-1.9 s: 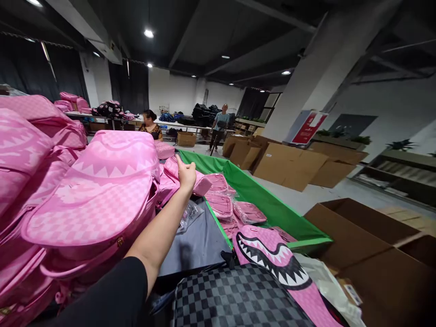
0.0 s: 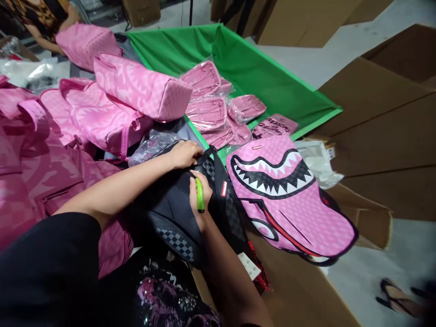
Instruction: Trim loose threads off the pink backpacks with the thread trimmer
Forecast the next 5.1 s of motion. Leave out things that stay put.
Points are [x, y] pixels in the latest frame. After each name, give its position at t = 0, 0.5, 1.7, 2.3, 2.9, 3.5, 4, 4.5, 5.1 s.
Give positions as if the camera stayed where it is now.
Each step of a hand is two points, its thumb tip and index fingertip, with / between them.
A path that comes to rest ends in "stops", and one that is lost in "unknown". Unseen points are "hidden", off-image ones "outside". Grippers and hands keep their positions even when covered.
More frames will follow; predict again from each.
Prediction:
black checkered backpack: [187, 204] [188, 210] [183, 211] [186, 211] [185, 212] [186, 211] [178, 203] [184, 213] [186, 212]
green thread trimmer: [200, 195] [187, 214] [196, 175] [215, 184] [193, 186] [198, 188] [197, 187] [195, 186] hidden
left hand: [196, 165]/[201, 158] [183, 179]/[208, 157] [185, 174]/[200, 151] [183, 174]/[199, 153] [184, 171]/[197, 151] [182, 176]/[197, 152] [182, 170]/[192, 154] [179, 172]/[189, 148] [180, 171]/[189, 147]
right hand: [193, 182]/[191, 176] [182, 199]/[180, 194] [191, 176]/[202, 161] [203, 176]/[205, 175] [189, 188]/[185, 185] [192, 192]/[185, 188] unknown

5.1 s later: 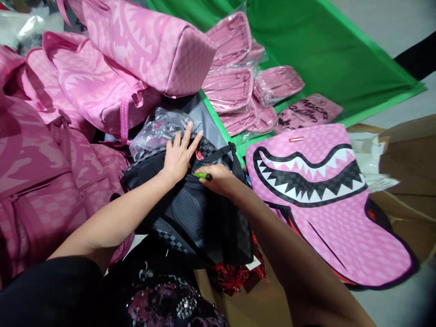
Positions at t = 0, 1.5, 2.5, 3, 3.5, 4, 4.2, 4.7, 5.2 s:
black checkered backpack: [191, 209] [191, 204] [188, 209] [189, 208] [186, 205] [190, 219] [191, 225] [195, 228] [187, 225]
green thread trimmer: hidden [203, 177] [198, 176] [199, 179] [197, 177] [192, 205] [189, 209] [187, 210] [200, 184]
left hand: [188, 161]/[201, 132] [187, 162]/[199, 134] [186, 162]/[199, 134] [186, 162]/[198, 134] [182, 164]/[198, 131] [173, 175]/[191, 140] [175, 178]/[191, 144] [169, 184]/[188, 153] [170, 181]/[168, 147]

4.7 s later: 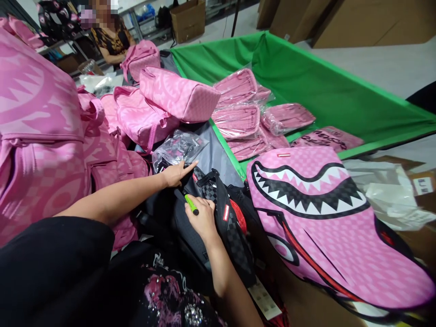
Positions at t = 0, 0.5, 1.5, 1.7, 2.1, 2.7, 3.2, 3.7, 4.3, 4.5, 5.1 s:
black checkered backpack: [198, 223] [190, 218] [188, 214] [186, 218] [189, 220] [187, 218] [187, 219] [184, 217] [187, 214] [188, 212] [188, 217]
green thread trimmer: [191, 204] [204, 183] [196, 166] [204, 178] [194, 190] [190, 191] [187, 190] [187, 188] [192, 191] [188, 188] [191, 191]
left hand: [180, 185]/[197, 161] [181, 182]/[182, 155] [179, 181]/[183, 158] [179, 181]/[184, 159] [180, 182]/[185, 161] [180, 183]/[186, 161] [178, 181]/[184, 158] [178, 180]/[184, 159] [178, 180]/[184, 160] [178, 180]/[184, 160] [180, 172]/[193, 160]
right hand: [188, 203]/[185, 197] [196, 188]/[196, 176] [190, 180]/[191, 164] [197, 183]/[200, 168] [193, 193]/[189, 188] [191, 196]/[187, 187] [190, 195]/[188, 187] [188, 191]/[187, 186] [189, 192]/[188, 187] [188, 191]/[186, 185] [190, 193]/[190, 186]

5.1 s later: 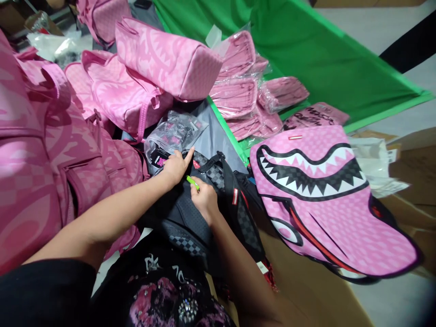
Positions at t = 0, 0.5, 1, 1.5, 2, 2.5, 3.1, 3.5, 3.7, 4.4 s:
green thread trimmer: [193, 183] [193, 183] [188, 179] [187, 180] [189, 181] [209, 180] [242, 195] [245, 203] [248, 208] [226, 184]
left hand: [179, 163]/[192, 148] [175, 168]/[189, 145] [176, 168]/[190, 145] [176, 168]/[190, 146] [177, 168]/[191, 147] [165, 149]/[165, 142] [158, 155]/[157, 156] [152, 151]/[154, 152] [143, 148]/[147, 149] [190, 184]/[180, 168]
right hand: [193, 185]/[191, 177] [192, 185]/[187, 176] [189, 183]/[184, 175] [189, 184]/[185, 176] [191, 184]/[185, 177] [215, 182]/[210, 176] [225, 191]/[228, 201] [228, 200]/[224, 199] [229, 204]/[226, 202] [216, 184]/[211, 181]

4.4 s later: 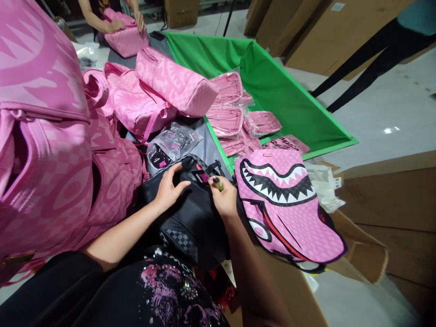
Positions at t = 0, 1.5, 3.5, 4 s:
black checkered backpack: [189, 211] [189, 206] hidden [221, 280]
green thread trimmer: [217, 183] [193, 178] hidden hidden
left hand: [188, 181]/[181, 167] [178, 178]/[171, 167] unknown
right hand: [210, 182]/[206, 181] [193, 181]/[188, 179] unknown

